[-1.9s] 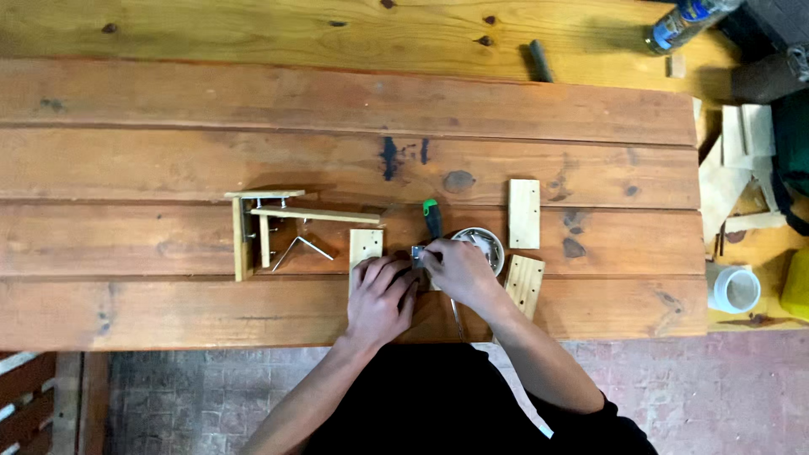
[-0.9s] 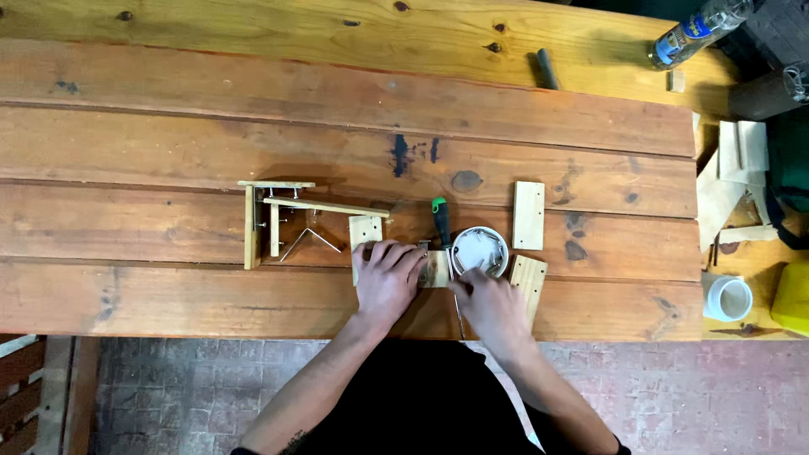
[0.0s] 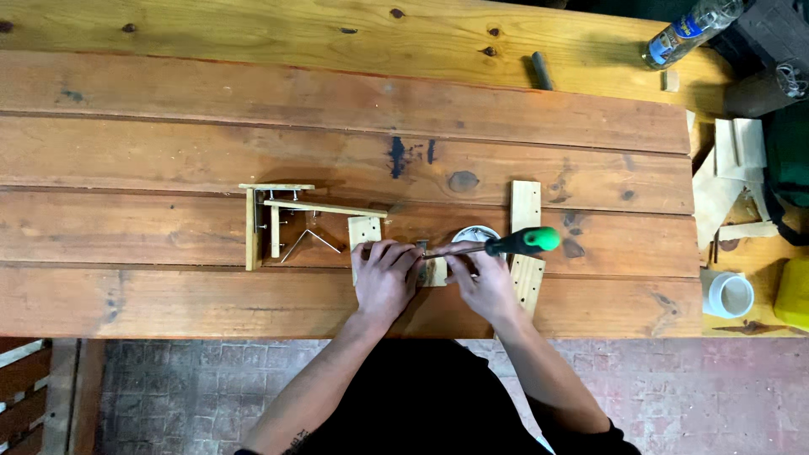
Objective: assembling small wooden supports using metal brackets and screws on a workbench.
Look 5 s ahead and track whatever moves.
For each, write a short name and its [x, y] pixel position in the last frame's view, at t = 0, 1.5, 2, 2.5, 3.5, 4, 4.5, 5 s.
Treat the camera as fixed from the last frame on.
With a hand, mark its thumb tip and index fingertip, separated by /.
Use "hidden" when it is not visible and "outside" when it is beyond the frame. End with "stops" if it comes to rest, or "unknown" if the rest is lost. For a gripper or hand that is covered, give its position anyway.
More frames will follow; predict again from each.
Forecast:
green and black screwdriver: [488, 246] [466, 260] [461, 252] [463, 260] [397, 357] [439, 366] [484, 375] [504, 241]
right hand: [451, 255]/[448, 249] [426, 258]/[428, 251] [427, 255]/[442, 253] [436, 259]/[434, 255] [417, 295]/[397, 291] [417, 319]/[399, 312] [455, 273]/[449, 266] [440, 252]/[438, 246]

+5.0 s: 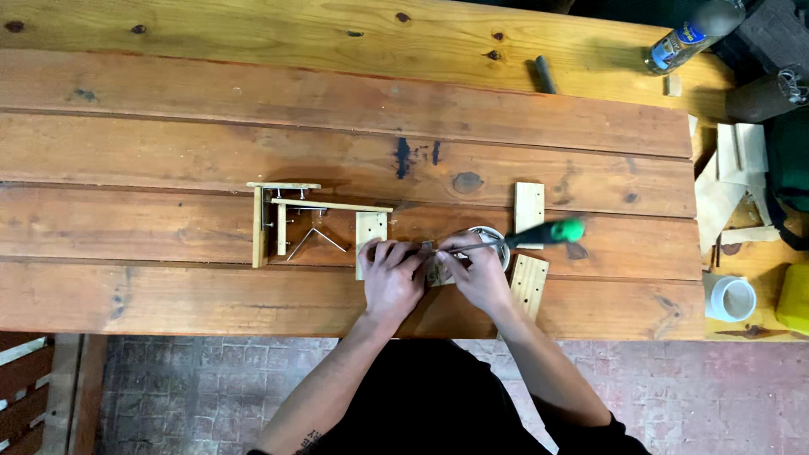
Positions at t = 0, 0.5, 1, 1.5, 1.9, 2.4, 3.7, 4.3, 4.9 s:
green and black screwdriver: [508, 240] [483, 247] [475, 248] [456, 243] [466, 246] [463, 222] [445, 237] [511, 202] [470, 232]
small wooden block: [436, 270] [436, 273] [436, 274] [433, 275] [433, 274] [441, 264] [417, 280] stops
left hand: [424, 258]/[427, 257] [425, 259]/[427, 257] [424, 262]/[428, 257] [422, 260]/[425, 261] [423, 260]/[424, 258] [444, 276]/[428, 252] [410, 293]/[418, 260] [423, 293]/[423, 272] [426, 288]/[428, 268]
right hand: [444, 251]/[442, 244] [433, 256]/[433, 252] [431, 256]/[438, 253] [423, 253]/[444, 254] [425, 253]/[447, 257] [461, 282]/[472, 295] [439, 290]/[452, 290] [471, 258]/[474, 242] [439, 252]/[437, 246]

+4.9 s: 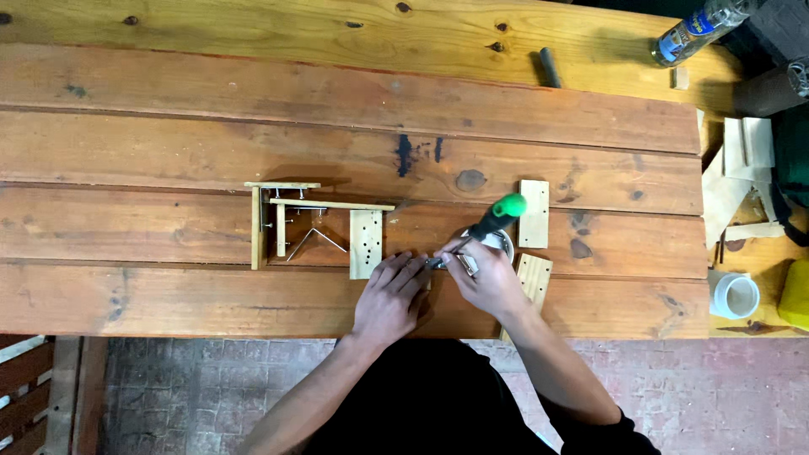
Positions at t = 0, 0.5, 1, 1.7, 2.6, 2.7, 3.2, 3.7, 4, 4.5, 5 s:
green and black screwdriver: [474, 234] [484, 251] [465, 254] [465, 248] [469, 251] [466, 252] [464, 250] [465, 246] [465, 247] [479, 243] [453, 262]
metal angle bracket: [432, 264] [434, 265] [433, 265] [435, 266] [436, 265] [436, 265] [434, 264] [434, 265] [434, 266] [432, 264] [442, 278]
left hand: [429, 289]/[430, 270] [428, 290]/[429, 270] [428, 289]/[427, 270] [428, 289]/[428, 271] [429, 290]/[429, 271] [429, 290]/[429, 271] [427, 291]/[428, 272] [427, 289]/[428, 272] [427, 291]/[428, 273] [418, 293]/[420, 271] [403, 291]/[427, 273]
right hand: [443, 254]/[441, 249] [448, 258]/[444, 257] [434, 262]/[436, 257] [443, 261]/[439, 251] [446, 258]/[444, 255] [443, 259]/[442, 256] [433, 258]/[447, 254] [432, 245]/[450, 256] [432, 244]/[451, 253] [466, 260]/[480, 270] [453, 281]/[458, 277]

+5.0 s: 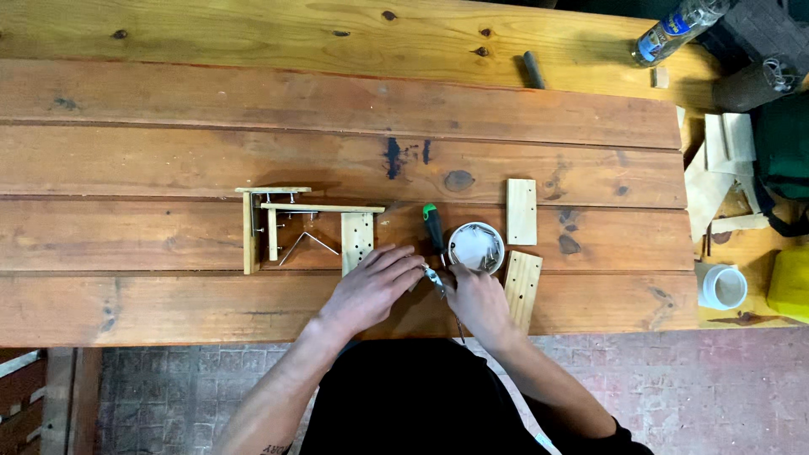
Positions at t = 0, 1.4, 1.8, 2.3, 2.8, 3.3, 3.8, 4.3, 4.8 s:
small wooden block: hidden [437, 250] [422, 235] [417, 235] [422, 228] stops
metal angle bracket: [434, 278] [438, 273] [420, 259] [422, 257] [423, 252] stops
wooden plate with many holes: [358, 241] [378, 250] [403, 261] [410, 268] [413, 265] stops
left hand: [396, 291]/[419, 273] [391, 292]/[394, 280] [410, 295]/[406, 274] [420, 289]/[418, 268] [411, 283]/[418, 271] [424, 271]/[429, 262] [425, 271]/[430, 262] [424, 270]/[425, 267] [420, 274]/[423, 267]
right hand: [445, 281]/[450, 277] [444, 265]/[445, 243] [430, 245]/[431, 227] [431, 241]/[427, 229] [444, 247]/[441, 228] [478, 258]/[475, 255] [478, 242]/[482, 241] [472, 253]/[474, 245] [434, 267]/[432, 266]

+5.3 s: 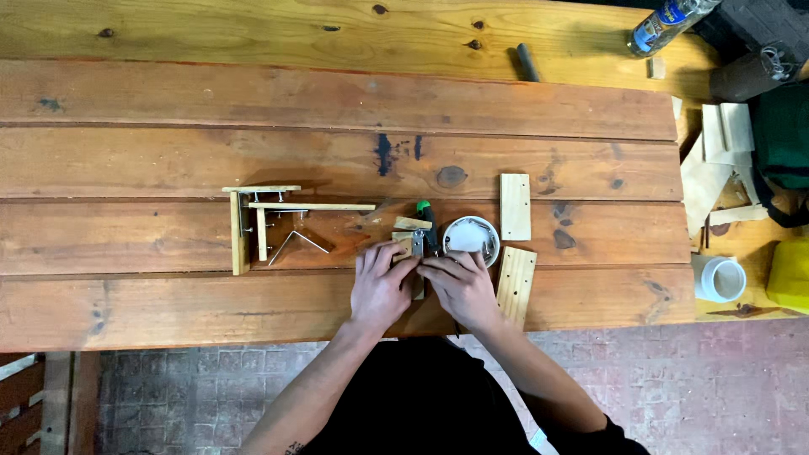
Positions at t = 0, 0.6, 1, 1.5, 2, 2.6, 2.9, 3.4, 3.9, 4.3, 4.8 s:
green and black screwdriver: [434, 249] [434, 249] [481, 241] [477, 270] [463, 273] [470, 269] [464, 274] [470, 273] [460, 270] [453, 273] [450, 271]
right hand: [430, 269]/[421, 274] [432, 284]/[442, 277] [453, 268]/[459, 263] [449, 267]/[461, 268] [434, 267]/[441, 266] [437, 271]/[439, 265] [436, 272]/[440, 268] [431, 268]/[447, 270] [436, 272]/[436, 267] stops

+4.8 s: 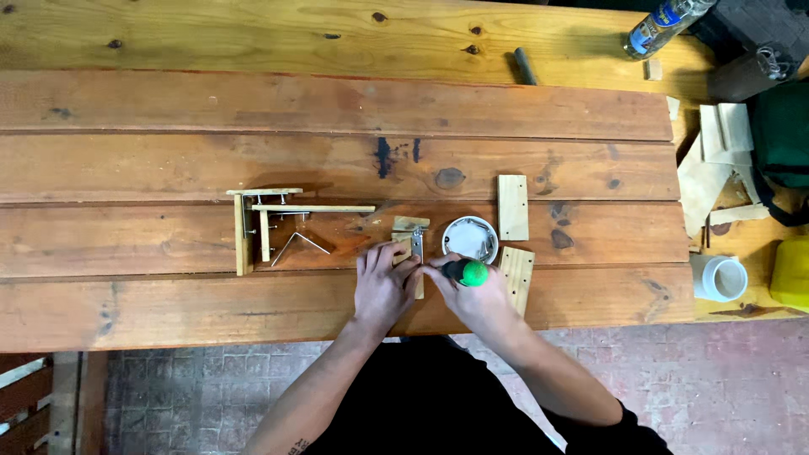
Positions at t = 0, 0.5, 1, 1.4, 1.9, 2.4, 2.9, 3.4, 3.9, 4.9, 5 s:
green and black screwdriver: [449, 269] [445, 244] [434, 241] [434, 241] [434, 241] [434, 241] [434, 241] [457, 229] [465, 240] [433, 248] [434, 248]
small silver screw: hidden hidden hidden hidden [462, 236] [422, 241] hidden hidden hidden hidden hidden
right hand: [429, 268]/[432, 265] [436, 277]/[442, 271] [439, 264]/[446, 259] [456, 234]/[462, 232] [447, 236]/[447, 236] [423, 244]/[423, 244] [431, 254]/[436, 253] [442, 260]/[444, 255] [436, 244]/[440, 243] [421, 241]/[428, 246] [422, 244]/[429, 245]

